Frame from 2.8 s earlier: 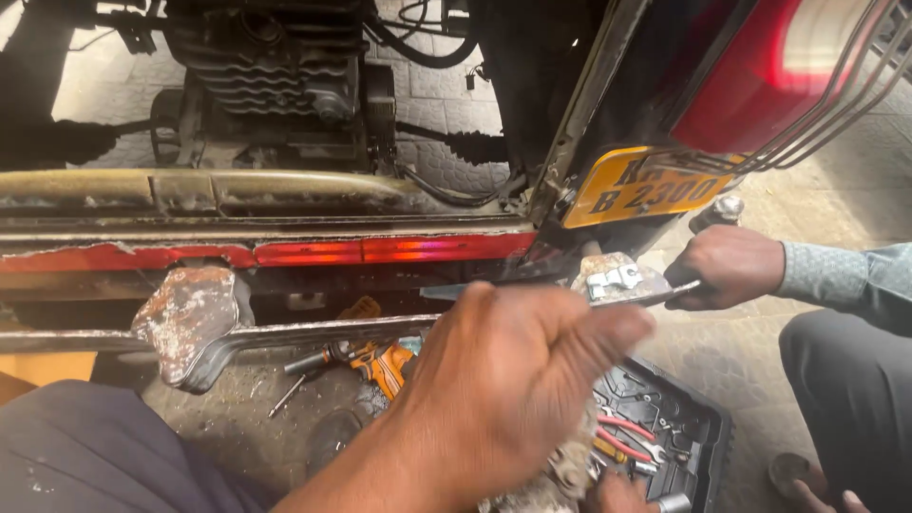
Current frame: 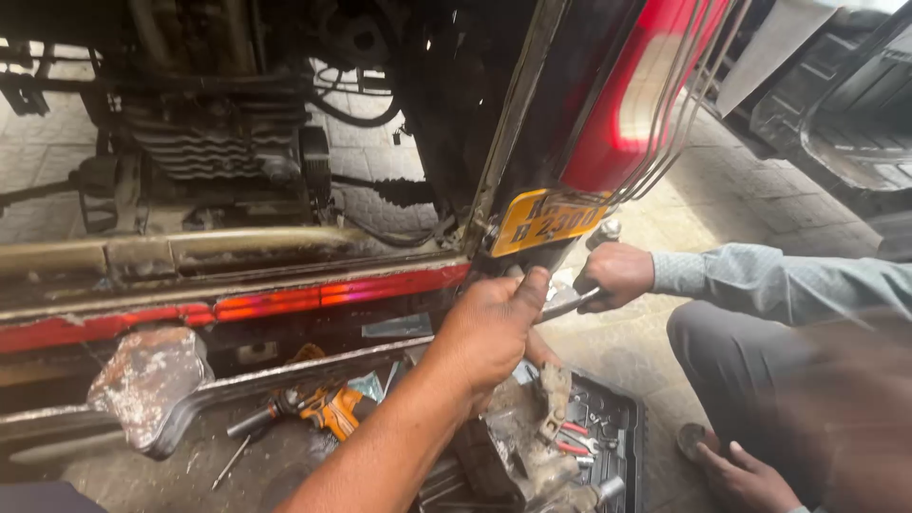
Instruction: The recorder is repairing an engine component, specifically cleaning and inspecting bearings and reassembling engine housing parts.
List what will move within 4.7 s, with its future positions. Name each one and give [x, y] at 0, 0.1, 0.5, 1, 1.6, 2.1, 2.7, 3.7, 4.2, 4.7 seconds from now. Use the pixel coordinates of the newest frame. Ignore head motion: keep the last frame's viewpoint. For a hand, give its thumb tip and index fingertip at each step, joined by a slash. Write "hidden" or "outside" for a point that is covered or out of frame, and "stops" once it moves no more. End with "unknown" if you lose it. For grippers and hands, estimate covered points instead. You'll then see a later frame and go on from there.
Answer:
steel socket wrench: hidden [644, 378] [802, 278] [610, 416] [691, 437] [652, 380] [524, 505] [596, 449] hidden hidden
small metal lever bracket: [556, 399] [556, 399] [556, 399] [556, 399] [545, 393] [525, 395] [490, 384] [514, 385] [541, 386] [533, 389]
grey metal engine housing: [506, 456] [506, 456] [506, 456] [525, 464] [536, 475] [533, 468] [528, 466] [539, 477] [527, 460] [518, 473]
left hand: [540, 270]/[552, 315] [539, 269]/[551, 313] [549, 275]/[545, 309] [542, 427]/[484, 373] [529, 417]/[500, 373] [522, 417]/[501, 368] [521, 409]/[491, 335] [566, 443]/[517, 365] [542, 406]/[515, 326] [503, 331]/[513, 339]
right hand: [720, 447]/[689, 427] [683, 465]/[672, 403] [731, 394]/[730, 361] [628, 458]/[593, 431] [614, 416]/[577, 412] [611, 409]/[561, 376] [534, 476]/[525, 481] [566, 380]/[549, 365] [523, 460]/[535, 348] [514, 439]/[523, 349]

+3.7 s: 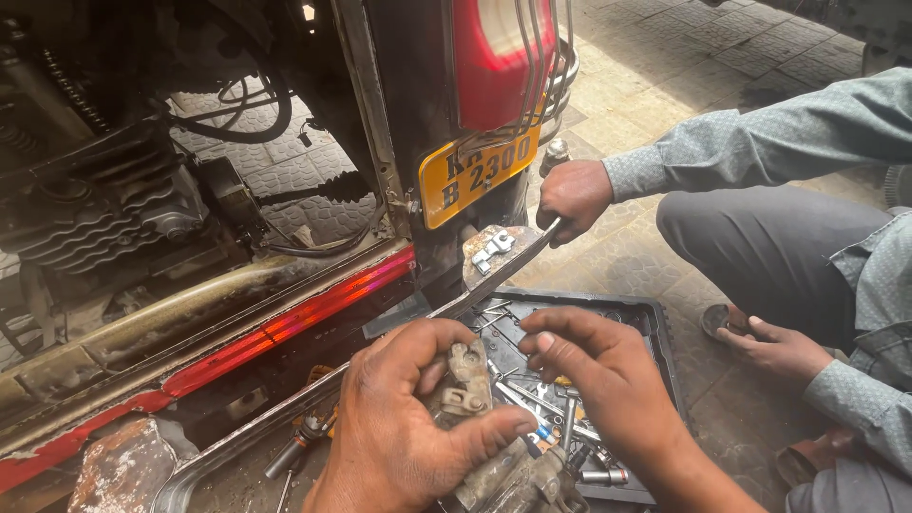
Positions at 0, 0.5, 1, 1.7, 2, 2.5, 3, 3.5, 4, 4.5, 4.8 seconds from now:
small metal lever bracket: [465, 380] [469, 387] [464, 391] [480, 402] [483, 382] [483, 376] [482, 368] [476, 354] [485, 367] [497, 381] [516, 348]
grey metal engine housing: [506, 477] [459, 485] [461, 497] [453, 512] [460, 505] [441, 482] outside [472, 508] outside outside outside
left hand: [528, 431]/[470, 354] [434, 434]/[442, 320] [376, 356]/[446, 334] [401, 349]/[450, 341] [409, 342]/[441, 321] [404, 336]/[428, 311] [421, 324]/[429, 313] [434, 311]/[437, 316] [450, 348]/[461, 370] [481, 429]/[474, 420] [515, 432]/[467, 372]
right hand: [543, 343]/[525, 330] [476, 470]/[463, 341] [464, 448]/[456, 343] [482, 426]/[484, 343] [503, 430]/[483, 334] [513, 398]/[490, 335] [519, 403]/[475, 318] [492, 393]/[471, 319] [504, 409]/[490, 319] [515, 386]/[488, 318] [521, 373]/[515, 328]

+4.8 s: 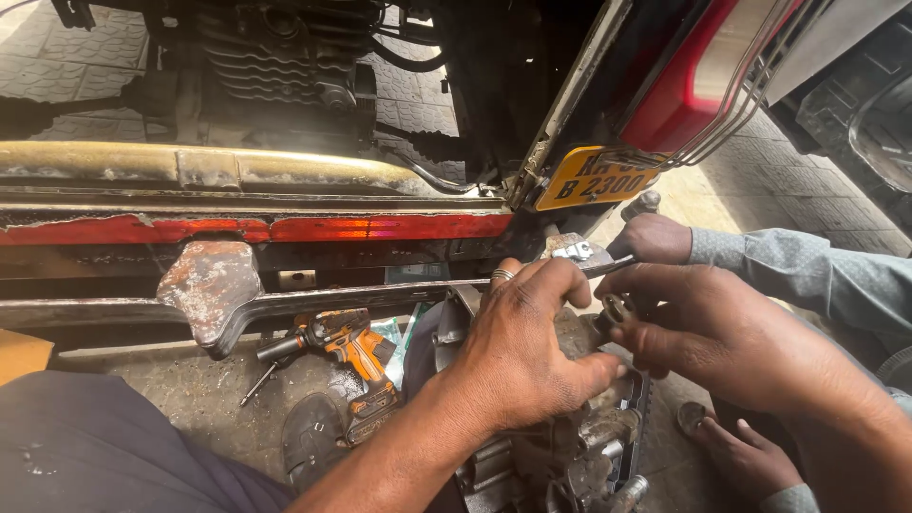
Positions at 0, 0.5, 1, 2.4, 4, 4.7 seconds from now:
small metal lever bracket: [616, 313] hidden hidden [716, 510] [537, 269] hidden
grey metal engine housing: [549, 435] [544, 423] [546, 404] [587, 418] [556, 376] [556, 376]
left hand: [608, 369]/[581, 311] [612, 368]/[595, 314] [621, 350]/[604, 301] [603, 348]/[592, 309] [553, 208]/[553, 247] [548, 205]/[567, 255]
right hand: [615, 333]/[607, 302] [599, 309]/[609, 291] [726, 404]/[691, 400] [740, 503]/[727, 489] unknown

